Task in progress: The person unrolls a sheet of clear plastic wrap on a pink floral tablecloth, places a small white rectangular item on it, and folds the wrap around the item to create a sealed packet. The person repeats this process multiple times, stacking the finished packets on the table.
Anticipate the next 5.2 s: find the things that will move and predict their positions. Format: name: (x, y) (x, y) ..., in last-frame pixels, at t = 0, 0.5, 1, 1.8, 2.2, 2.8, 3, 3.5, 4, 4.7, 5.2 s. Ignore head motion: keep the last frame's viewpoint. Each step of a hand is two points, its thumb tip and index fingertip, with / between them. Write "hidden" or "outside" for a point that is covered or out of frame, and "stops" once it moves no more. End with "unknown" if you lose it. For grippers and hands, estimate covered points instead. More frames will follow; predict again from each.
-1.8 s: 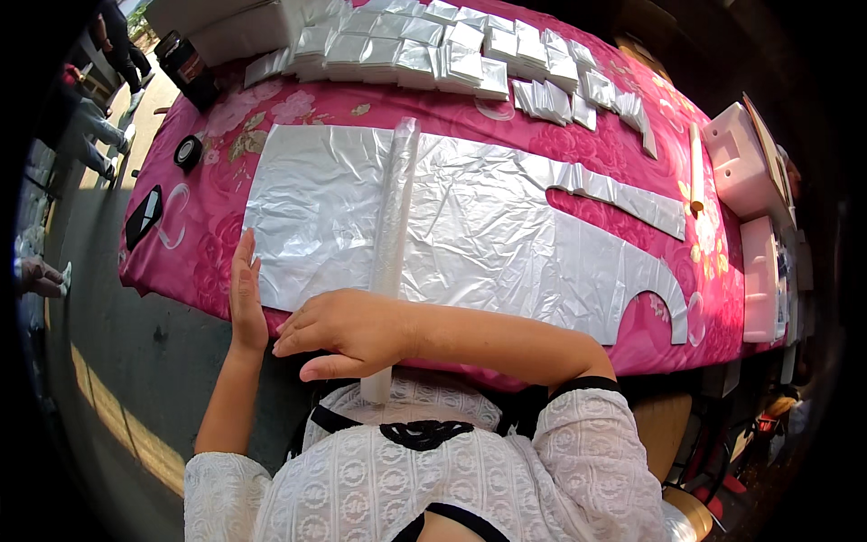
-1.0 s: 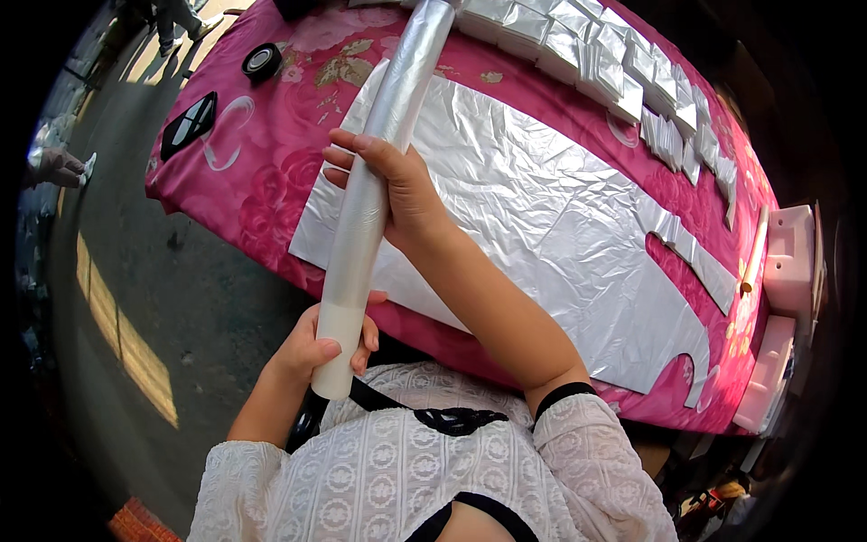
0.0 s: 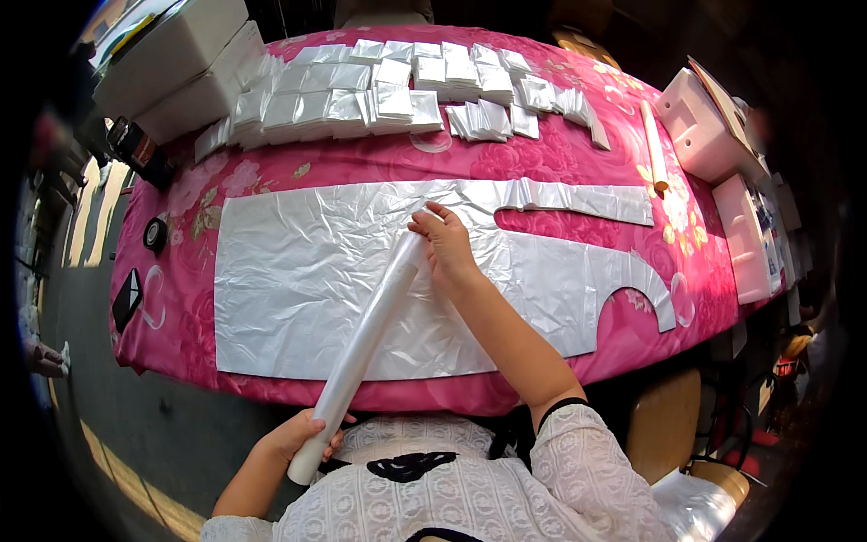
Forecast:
white plastic rolling tube: (366, 339) (354, 369) (324, 417) (427, 303) (431, 306) (430, 309) (418, 230) (416, 220) stops
thin translucent plastic sheet: (382, 309) (367, 342) (458, 256) (418, 256) (409, 275) (405, 290) (408, 300) (407, 332) (409, 327) (409, 276) (403, 327)
left hand: (318, 418)/(352, 419) (322, 434)/(351, 427) (271, 468)/(287, 453) (406, 406)/(408, 346) (426, 416)/(421, 358) (408, 412)/(418, 379) (400, 413)/(414, 386) (387, 410)/(401, 396) (391, 352)/(397, 309) (401, 326)/(407, 283) (384, 362)/(401, 335)
right hand: (419, 211)/(427, 205) (403, 261)/(408, 268) (515, 177)/(513, 180) (444, 185)/(448, 183) (458, 321)/(440, 286) (452, 319)/(432, 291) (441, 237)/(424, 210) (436, 352)/(404, 335) (434, 331)/(416, 321) (426, 302)/(413, 273) (427, 344)/(409, 336)

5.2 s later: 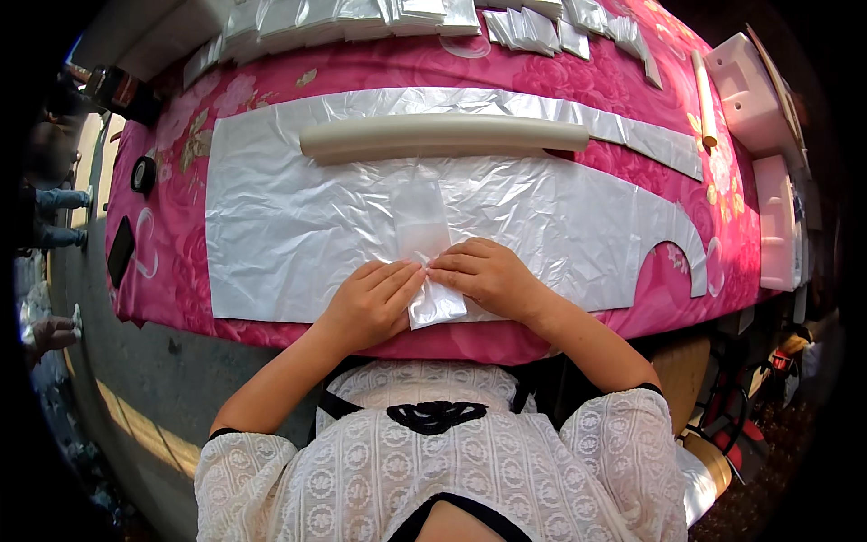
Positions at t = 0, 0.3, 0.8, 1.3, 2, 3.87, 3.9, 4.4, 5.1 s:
thin translucent plastic sheet: (428, 260) (427, 249) (437, 236) (431, 245) hidden (586, 65) (587, 67) (555, 59) (548, 50)
left hand: (403, 301)/(425, 270) (408, 278)/(405, 241) (444, 258)/(432, 193) (453, 267)/(410, 190) (339, 364)/(340, 359) (575, 40)/outside (578, 43)/(567, 4) (541, 45)/(534, 33) (514, 23)/(499, 24)
right hand: (454, 282)/(434, 271) (452, 251)/(452, 249) (442, 223)/(453, 239) (434, 232)/(440, 206) (345, 368)/(332, 349) (609, 87)/(601, 68) (606, 86)/(598, 68) (564, 71)/(562, 61) (555, 44)/(554, 43)

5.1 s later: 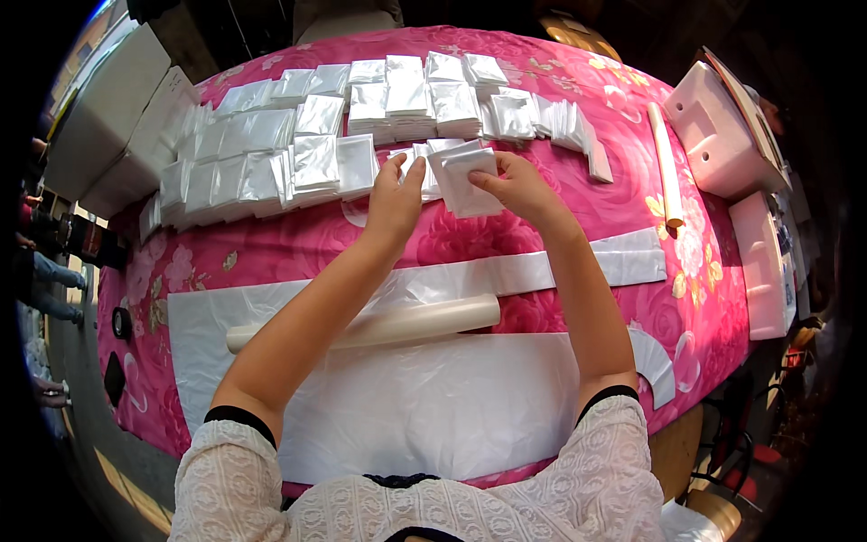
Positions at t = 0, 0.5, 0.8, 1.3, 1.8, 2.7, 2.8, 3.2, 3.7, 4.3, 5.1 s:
thin translucent plastic sheet: (467, 179) (456, 173) (455, 165) hidden hidden hidden hidden hidden hidden hidden hidden
bunch of folded plastic packets: (427, 165) (436, 168) (443, 174) (421, 397) (417, 411) (519, 66) (520, 72) stops
fanned row of folded plastic packets: (574, 130) (574, 130) (574, 130) (574, 130) (574, 130) (574, 130) (574, 130) (574, 130) (562, 124) (567, 94) (559, 84)
left hand: (420, 161)/(411, 158) (451, 151)/(439, 164) (441, 178)/(433, 172) (442, 427)/(400, 354) (441, 428)/(395, 367) (456, 420)/(449, 371) (456, 418)/(449, 368) (451, 414)/(446, 367) stops
right hand: (473, 171)/(475, 166) (453, 164)/(464, 158) (454, 178)/(470, 150) (425, 425)/(447, 353) (419, 430)/(443, 366) (520, 66)/(527, 74) (518, 75)/(533, 83) (562, 77)/(576, 66) (550, 153)/(590, 124) (566, 113)/(598, 97) (566, 122)/(578, 114)

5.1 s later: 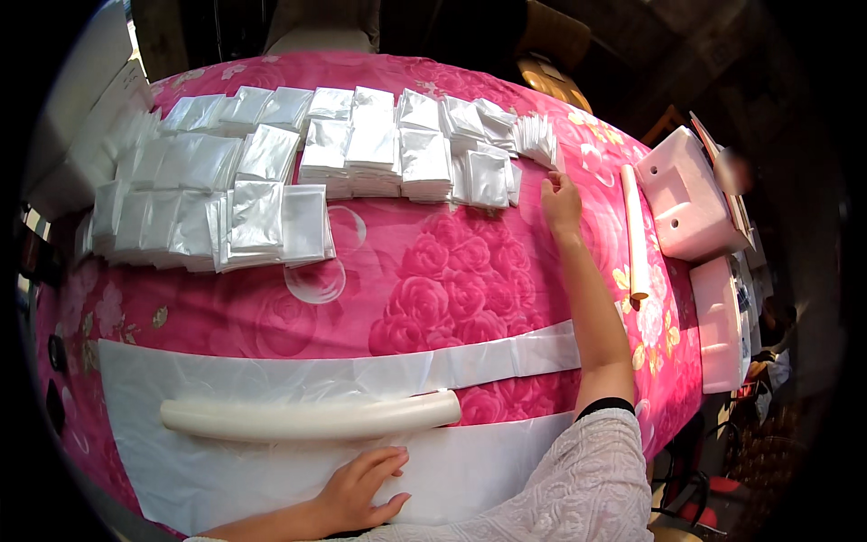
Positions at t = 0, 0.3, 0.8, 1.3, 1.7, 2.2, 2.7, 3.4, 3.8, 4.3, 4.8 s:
white plastic rolling tube: (310, 421) (310, 421) (310, 421) (310, 421) (313, 440) (337, 490) (382, 484) (387, 503) (398, 467) stops
thin translucent plastic sheet: (352, 450) (352, 450) (352, 450) (352, 450) (352, 450) (352, 450) (343, 390) (286, 455) (271, 419) (260, 452) (260, 452)
small pile of folded plastic packets: (488, 179) (490, 183) (462, 174) (470, 181) stops
left hand: (407, 496)/(407, 458) (408, 495)/(409, 458) (407, 494)/(408, 457) (393, 477)/(403, 460) (326, 520)/(324, 502) (357, 517)/(330, 472) (408, 522)/(410, 483) (211, 493)/(213, 490) (156, 445)/(151, 424) (302, 497)/(302, 476) (269, 282)/(270, 229)
right hand: (540, 182)/(553, 173) (511, 165)/(522, 158) (459, 169)/(488, 155) (367, 369)/(362, 326) (380, 488)/(379, 448) (408, 481)/(411, 449) (609, 407)/(613, 398) outside outside (429, 460)/(427, 456) (335, 198)/(349, 213)

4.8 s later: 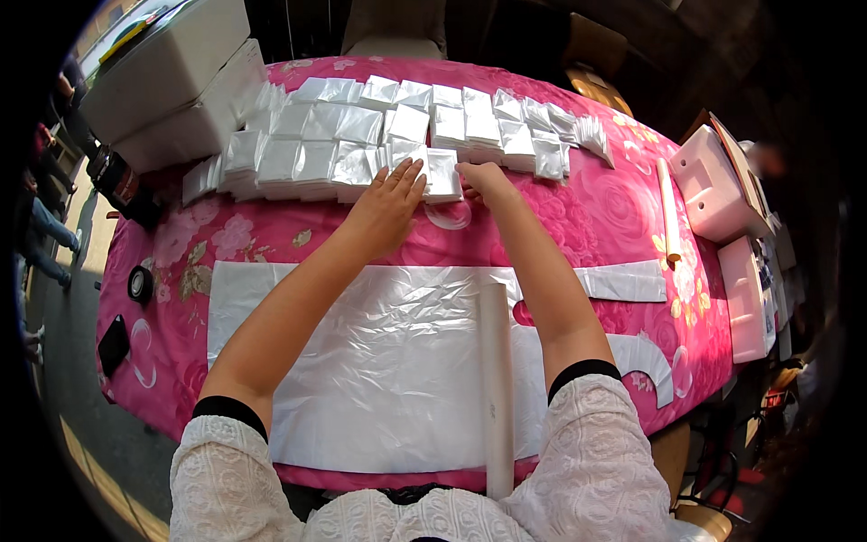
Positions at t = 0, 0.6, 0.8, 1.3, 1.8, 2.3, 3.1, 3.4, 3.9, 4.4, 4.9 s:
white plastic rolling tube: (497, 389) (497, 389) (497, 389) (497, 389) (497, 389) (500, 390) (523, 425) (523, 425) (523, 425) (508, 419) (313, 461)
thin translucent plastic sheet: (373, 366) (373, 366) (373, 366) (373, 366) (373, 366) (373, 366) (386, 355) (424, 362) (377, 360) (363, 380) (295, 396)
stack of folded plastic packets: (442, 175) (481, 183) (584, 192) (576, 163) stops
left hand: (411, 217)/(419, 175) (407, 227)/(403, 172) (401, 290)/(405, 235) (382, 301)/(388, 254) (420, 388)/(437, 349) (477, 413)/(478, 373) (481, 426)/(477, 373) (483, 426)/(481, 375) (490, 414)/(493, 372) (437, 473)/(427, 412) (222, 459)/(220, 411)
right hand: (452, 167)/(459, 181) (478, 179)/(480, 183) (586, 189)/(579, 189) (577, 159)/(581, 169) (555, 372)/(565, 358) (488, 489)/(507, 486) (531, 268)/(504, 274) (660, 257)/(644, 238) (262, 397)/(265, 352) (518, 436)/(513, 387) (308, 488)/(276, 454)

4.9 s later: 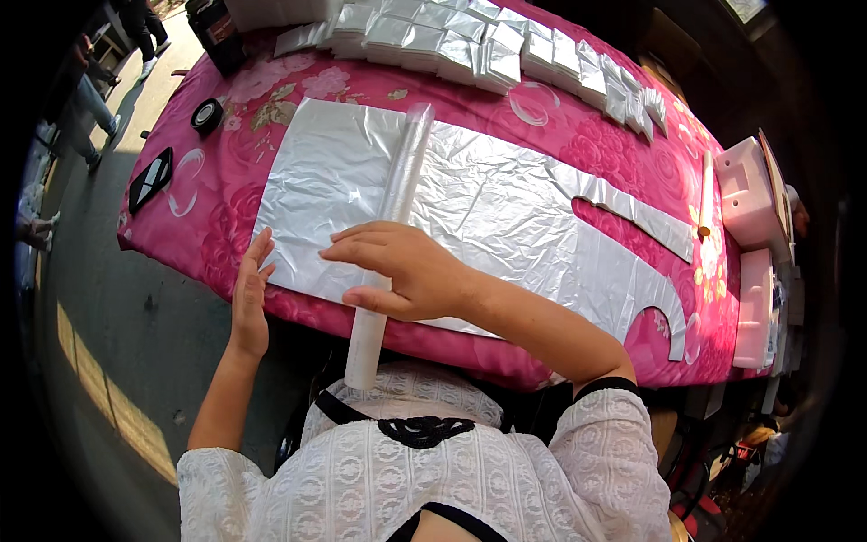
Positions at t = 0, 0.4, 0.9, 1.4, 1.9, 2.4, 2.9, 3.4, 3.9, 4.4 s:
white plastic rolling tube: (389, 244) (301, 228) (312, 201) (436, 243) (438, 282) (415, 308) (360, 367) (460, 260) (458, 256) (516, 256)
thin translucent plastic sheet: (363, 210) (313, 207) (326, 178) (442, 211) (447, 255) (434, 285) (518, 241) (476, 233) (477, 226) (468, 257)
left hand: (250, 274)/(261, 232) (288, 319)/(257, 273) (294, 345)/(336, 307) (408, 361)/(419, 336) (384, 353)/(400, 347) (369, 375)/(388, 372) (296, 417)/(308, 395) (442, 326)/(464, 289) (455, 375)/(466, 316) (451, 371)/(469, 312)
right hand: (349, 308)/(325, 264) (309, 219)/(292, 181) (318, 138)/(314, 137) (441, 192)/(432, 180) (487, 192)/(482, 188) (496, 223)/(494, 228) (593, 184)/(589, 188) (523, 170)/(523, 176) (488, 281)/(486, 244) (557, 291)/(558, 260)

